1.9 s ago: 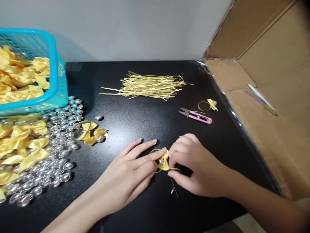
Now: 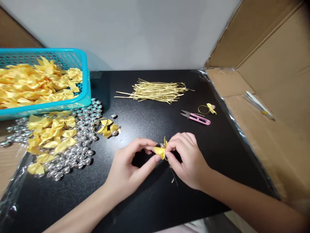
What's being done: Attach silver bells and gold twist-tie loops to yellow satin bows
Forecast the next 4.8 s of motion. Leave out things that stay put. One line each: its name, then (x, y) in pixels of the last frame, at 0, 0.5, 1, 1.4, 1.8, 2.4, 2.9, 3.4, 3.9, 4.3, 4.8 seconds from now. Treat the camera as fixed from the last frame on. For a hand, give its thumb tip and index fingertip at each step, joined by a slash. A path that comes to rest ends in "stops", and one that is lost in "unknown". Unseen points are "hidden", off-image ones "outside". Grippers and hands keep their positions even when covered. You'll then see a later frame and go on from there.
yellow satin bow with silver bell: (162, 150) (160, 151) (159, 154) (161, 154) (159, 154) (160, 155) (159, 155) (158, 152) (160, 155) (159, 155) (160, 159)
needle with gold thread: (175, 178) (175, 178) (175, 178) (175, 178) (162, 166) (162, 168) (163, 167) hidden hidden hidden hidden
left hand: (157, 156)/(156, 149) (152, 153)/(154, 152) (155, 157)/(159, 157) (156, 157)/(159, 157) (153, 157)/(157, 157) (151, 154)/(154, 158) (152, 157)/(156, 161) (150, 154)/(152, 156) (150, 156)/(154, 158) (150, 157)/(153, 158) (152, 159)/(157, 163)
right hand: (168, 149)/(168, 155) (167, 152)/(168, 159) (166, 153)/(164, 155) (169, 151)/(169, 159) (166, 158)/(165, 155) (169, 156)/(174, 165) (165, 156)/(168, 160) (172, 158)/(174, 156) (171, 149)/(174, 157) (171, 150)/(174, 157) (166, 156)/(163, 160)

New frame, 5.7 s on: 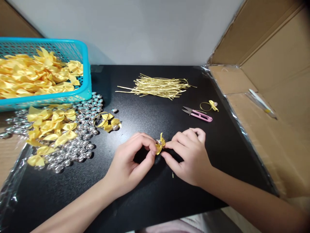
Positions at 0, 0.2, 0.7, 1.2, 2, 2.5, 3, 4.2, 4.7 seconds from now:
yellow satin bow with silver bell: (160, 144) (160, 145) (161, 149) (161, 150) (160, 154) (161, 154) (162, 152) (162, 148) (162, 148)
needle with gold thread: hidden hidden hidden hidden hidden hidden (164, 165) (164, 155) (163, 155)
left hand: (152, 150)/(156, 155) (152, 150)/(155, 155) (156, 154)/(159, 153) stops
right hand: (163, 151)/(165, 150) (166, 148)/(167, 153) (166, 153)/(170, 163) (165, 155)/(169, 164) (165, 156)/(169, 164) (165, 160)/(170, 166) (171, 162)/(173, 162) (168, 154)/(171, 162) (168, 155)/(170, 166)

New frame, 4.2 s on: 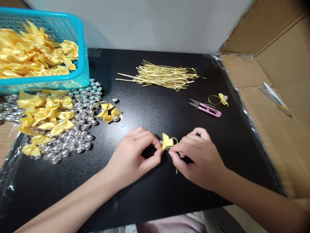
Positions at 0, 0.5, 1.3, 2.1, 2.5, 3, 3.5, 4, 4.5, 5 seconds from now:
yellow satin bow with silver bell: (166, 142) (165, 142) (167, 140) (168, 150) (170, 153) (170, 149) (163, 138) (159, 144) (176, 211) (183, 180)
needle with gold thread: (168, 150) (166, 150) (169, 154) (168, 163) (166, 162) (182, 134) (185, 112) (256, 118) hidden hidden
left hand: (160, 148)/(159, 152) (160, 148)/(159, 152) (161, 148)/(160, 151) (163, 152)/(165, 155) (164, 153)/(163, 156) (162, 153)/(163, 158) (159, 147)/(157, 151) (155, 145)/(153, 149) (179, 214)/outside (190, 197)/(178, 202)
right hand: (173, 148)/(175, 157) (172, 150)/(174, 161) (171, 157)/(173, 154) (169, 146)/(169, 149) (172, 142)/(172, 147) (185, 123)/(185, 129) (191, 119)/(196, 116) unknown

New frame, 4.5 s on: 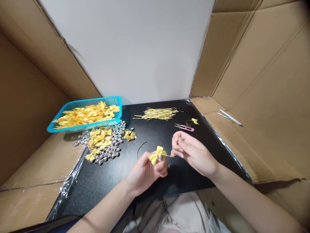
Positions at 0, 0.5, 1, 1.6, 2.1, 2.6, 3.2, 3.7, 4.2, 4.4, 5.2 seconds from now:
yellow satin bow with silver bell: (158, 155) (167, 159) (159, 154) (157, 160) (162, 150) (162, 150) (168, 161) (166, 157) stops
gold twist tie: (139, 150) (139, 150) (139, 150) (139, 150) (139, 150) (139, 150) (139, 150) (139, 150) (140, 149) (142, 147) (164, 121)
needle with gold thread: (179, 129) (183, 137) hidden hidden (172, 120) (170, 115) (160, 134) (159, 135) (159, 136) (159, 136) hidden
left hand: (159, 155)/(155, 166) (167, 157)/(164, 166) (160, 161)/(161, 164) (157, 159)/(157, 165) (162, 146)/(155, 152) (162, 144)/(159, 151) (166, 161)/(165, 165) (138, 150)/(137, 146) (142, 146)/(141, 149) (143, 145)/(141, 148) (164, 115)/(165, 116)
right hand: (177, 136)/(177, 145) (182, 139)/(185, 143) (160, 164)/(164, 161) (161, 158)/(162, 162) (175, 120)/(169, 119) (169, 115)/(162, 112) (159, 137)/(160, 140) (161, 136)/(158, 138) (163, 138)/(161, 139) (163, 138)/(162, 139) (169, 130)/(163, 131)

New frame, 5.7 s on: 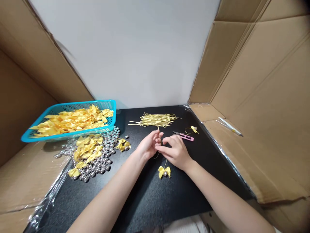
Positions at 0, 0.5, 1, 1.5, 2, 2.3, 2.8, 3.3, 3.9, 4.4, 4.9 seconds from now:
gold twist tie: (159, 135) (158, 141) (160, 154) (158, 152) (159, 151) (159, 154) (163, 156) (165, 157) (163, 158) (161, 158) (162, 161)
left hand: (159, 130)/(162, 133) (160, 130)/(158, 136) (159, 148)/(159, 144) (155, 147)/(151, 150) (156, 148)/(146, 144) (156, 153)/(154, 154) (159, 157)/(162, 154) (160, 160)/(164, 154) (161, 159)/(163, 160) (160, 159)/(162, 159) (161, 158)/(160, 166)
right hand: (161, 148)/(155, 149) (156, 156)/(158, 159) (162, 146)/(162, 149) (161, 149)/(162, 154) (160, 151)/(161, 156) (161, 152)/(164, 158) (164, 159)/(168, 163) (167, 158)/(171, 163) (164, 159)/(168, 165) (160, 158)/(165, 164) (163, 161)/(166, 166)

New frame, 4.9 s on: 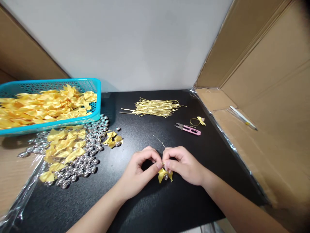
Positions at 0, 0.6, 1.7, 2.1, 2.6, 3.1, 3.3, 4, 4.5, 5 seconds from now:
gold twist tie: (162, 164) (162, 162) (160, 153) (158, 155) (159, 158) (159, 161) (160, 162) (162, 157) (162, 159) (163, 160)
left hand: (162, 161)/(161, 171) (159, 160)/(161, 166) (158, 158)/(156, 165) (160, 159)/(157, 166) (161, 160)/(157, 167) (163, 163)/(162, 163) (160, 164)/(163, 164) (160, 160)/(161, 160) stops
right hand: (164, 165)/(168, 172) (164, 163)/(170, 171) (169, 149)/(165, 153) (158, 160)/(158, 163) (161, 161)/(162, 166) (160, 164)/(162, 169) (162, 164)/(165, 169) (163, 157)/(163, 163) stops

